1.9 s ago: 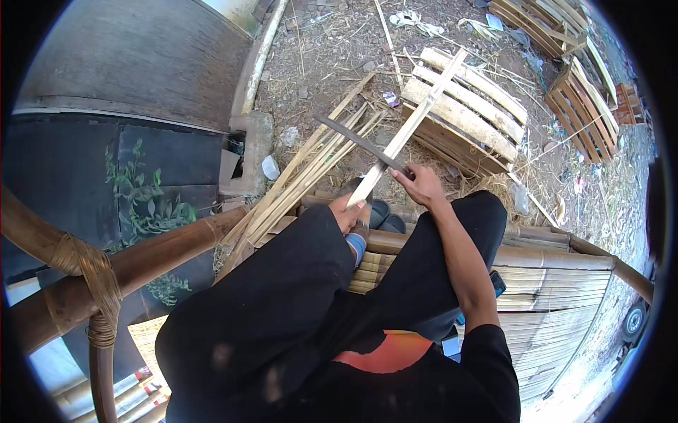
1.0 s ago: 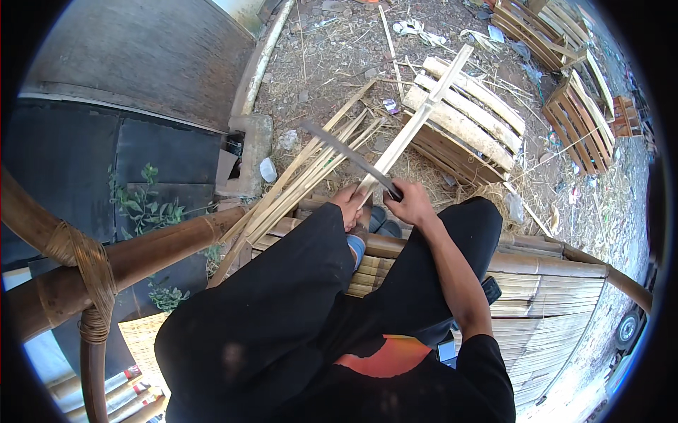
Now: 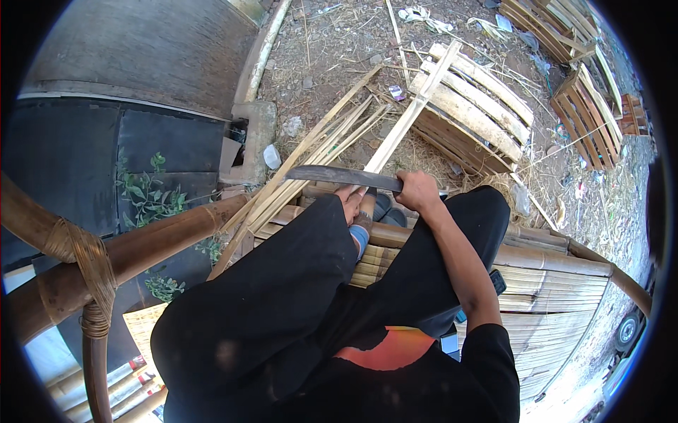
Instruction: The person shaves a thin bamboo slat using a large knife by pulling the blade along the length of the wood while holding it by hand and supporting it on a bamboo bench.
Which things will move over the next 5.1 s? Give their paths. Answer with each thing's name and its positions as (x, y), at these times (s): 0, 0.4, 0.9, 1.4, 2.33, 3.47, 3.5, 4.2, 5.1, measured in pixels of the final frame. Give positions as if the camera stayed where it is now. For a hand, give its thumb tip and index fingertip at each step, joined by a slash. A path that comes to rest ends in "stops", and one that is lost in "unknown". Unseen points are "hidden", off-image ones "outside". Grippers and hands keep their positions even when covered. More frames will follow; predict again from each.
large dark curved knife: (352, 177) (411, 117) (362, 164) (342, 175) (353, 166) (396, 121) (422, 111) (465, 125) (368, 140)
thin pale bamboo slat: (405, 121) (406, 123) (402, 119) (408, 117) (405, 120) (400, 122) (399, 122) (434, 142) (406, 115)
left hand: (363, 191)/(366, 190) (363, 192)/(365, 198) (361, 191)/(362, 197) (361, 191)/(361, 198) (362, 193)/(361, 202) (363, 199)/(361, 204) (362, 199)/(360, 204) (374, 206)/(372, 207) (377, 202)/(365, 196)
right hand: (397, 191)/(401, 183) (427, 167)/(435, 168) (409, 182)/(411, 175) (392, 193)/(394, 181) (399, 180)/(403, 175) (425, 156)/(433, 157) (432, 151)/(440, 154) (433, 139)/(439, 153) (404, 175)/(410, 171)

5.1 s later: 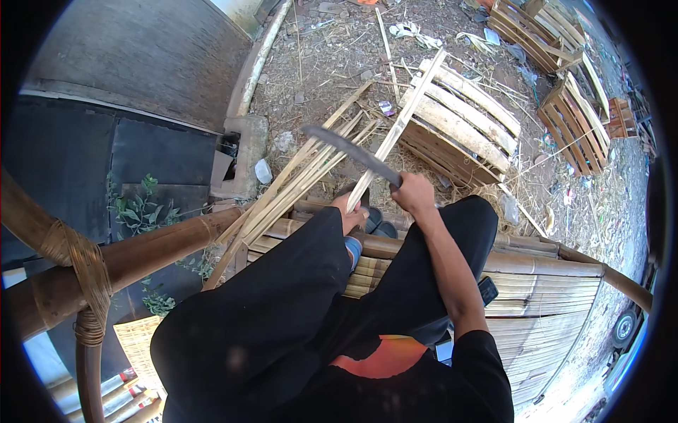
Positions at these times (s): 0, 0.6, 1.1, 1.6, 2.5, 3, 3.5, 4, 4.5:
large dark curved knife: (359, 154) (353, 180) (354, 174) (360, 164) (367, 149) (375, 143) (354, 161) (388, 134) (376, 142)
thin pale bamboo slat: (396, 130) (394, 135) (391, 135) (394, 133) (394, 139) (394, 136) (396, 139) (390, 136) (383, 137)
right hand: (395, 189)/(400, 184) (399, 198)/(403, 191) (396, 196)/(401, 188) (396, 195)/(404, 189) (398, 190)/(405, 181) (398, 184)/(409, 175) (387, 198)/(396, 186) (403, 182)/(414, 172) (397, 189)/(405, 177)

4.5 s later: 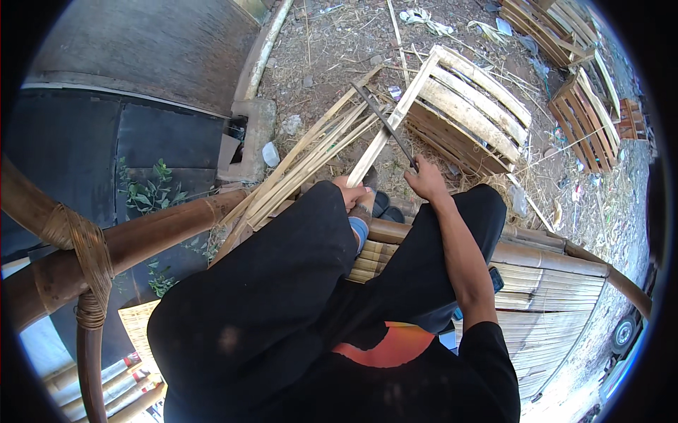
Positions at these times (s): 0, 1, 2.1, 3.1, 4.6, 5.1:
large dark curved knife: (387, 126) (377, 159) (389, 141) (383, 125) (356, 160) (388, 130)
thin pale bamboo slat: (394, 121) (391, 121) (409, 114) (413, 91) (412, 123) (404, 136)
left hand: (369, 190)/(360, 192) (375, 188)/(365, 195) (405, 158)/(382, 168) (403, 161)/(394, 146) (385, 200)/(380, 185) (380, 202)/(369, 196)
right hand: (407, 173)/(415, 162) (412, 209)/(420, 204) (413, 202)/(419, 192) (420, 169)/(429, 161) (404, 194)/(414, 180) (413, 178)/(426, 170)

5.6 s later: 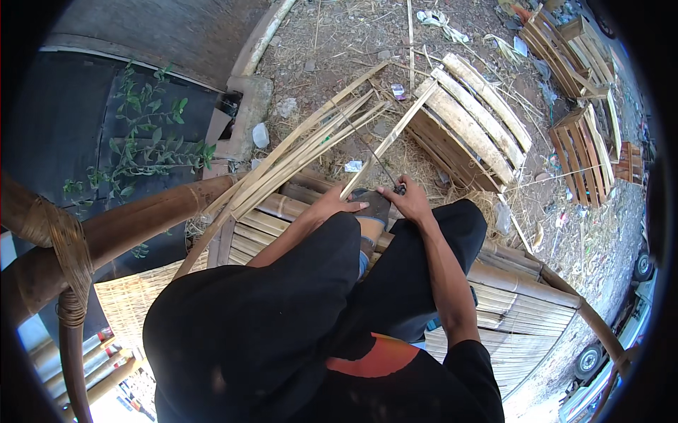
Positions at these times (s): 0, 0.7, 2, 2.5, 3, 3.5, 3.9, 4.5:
large dark curved knife: (370, 149) (382, 133) (347, 160) (396, 122) (381, 126) (374, 135) (404, 114) (475, 141)
thin pale bamboo slat: (389, 141) (386, 143) (403, 127) (401, 139) (405, 144) (396, 145) (400, 148) (417, 172)
left hand: (366, 204)/(353, 196) (366, 206)/(352, 199) (368, 210)/(357, 199) (366, 216)/(354, 209) (367, 215)/(356, 210) (355, 223)/(346, 217) (358, 223)/(349, 220) (361, 222)/(353, 221)
right hand: (379, 195)/(400, 186) (384, 186)/(403, 180) (393, 193)/(404, 183) (412, 178)/(421, 173) (404, 181)/(414, 172) (404, 181)/(415, 175) (406, 172)/(415, 169) (443, 153)/(443, 160)

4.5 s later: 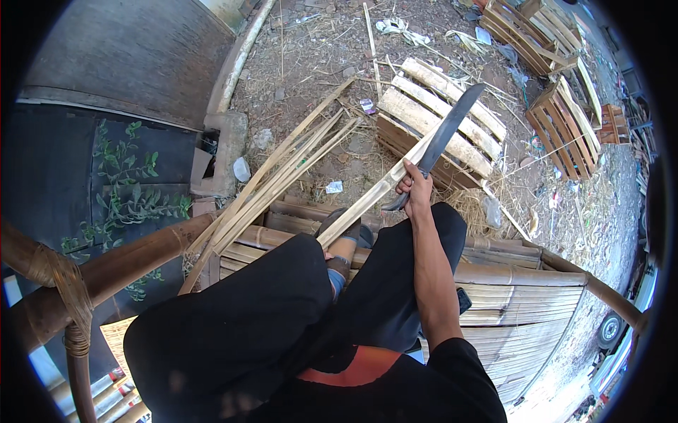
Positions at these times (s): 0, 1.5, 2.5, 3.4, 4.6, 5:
large dark curved knife: (439, 143) (319, 182) (413, 121) (308, 179) (335, 174) (330, 182)
thin pale bamboo slat: (383, 185) (371, 158) (372, 159) (370, 157) (359, 177) (361, 179)
left hand: (334, 242)/(327, 243) (347, 209)/(343, 224) (343, 215)/(341, 229) (344, 210)/(343, 224) (334, 225)/(332, 237) (337, 223)/(333, 236)
right hand: (408, 161)/(409, 168) (376, 208)/(383, 194) (413, 171)/(423, 174) (366, 208)/(371, 193) (384, 200)/(393, 190) (380, 205)/(385, 194)

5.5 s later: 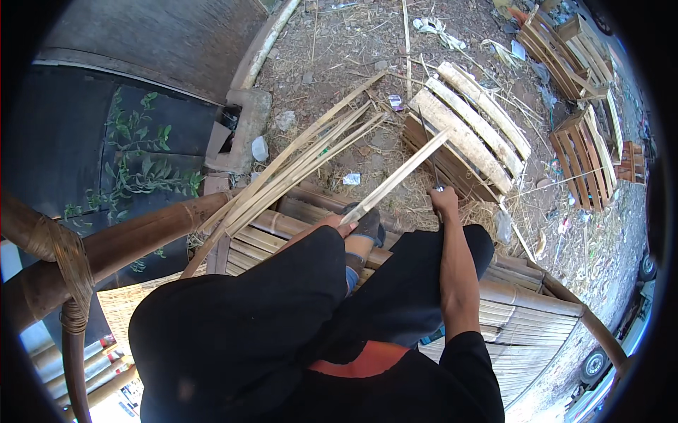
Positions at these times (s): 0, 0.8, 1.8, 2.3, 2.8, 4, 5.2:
large dark curved knife: (431, 159) (331, 191) (367, 165) (335, 193) (422, 169) (453, 127) (385, 150)
thin pale bamboo slat: (394, 179) (385, 173) (374, 180) (379, 178) (382, 176) (399, 187) (394, 180)
left hand: (357, 223)/(352, 229) (353, 220)/(347, 231) (347, 224)/(344, 233) (346, 226)/(342, 233) (345, 227)/(340, 235) (362, 221)/(369, 221) (367, 212)/(367, 216)
right hand: (431, 191)/(439, 194) (390, 218)/(394, 205) (400, 203)/(408, 197) (392, 211)/(396, 198) (421, 194)/(428, 201) (451, 173)/(461, 168) (411, 199)/(414, 187)

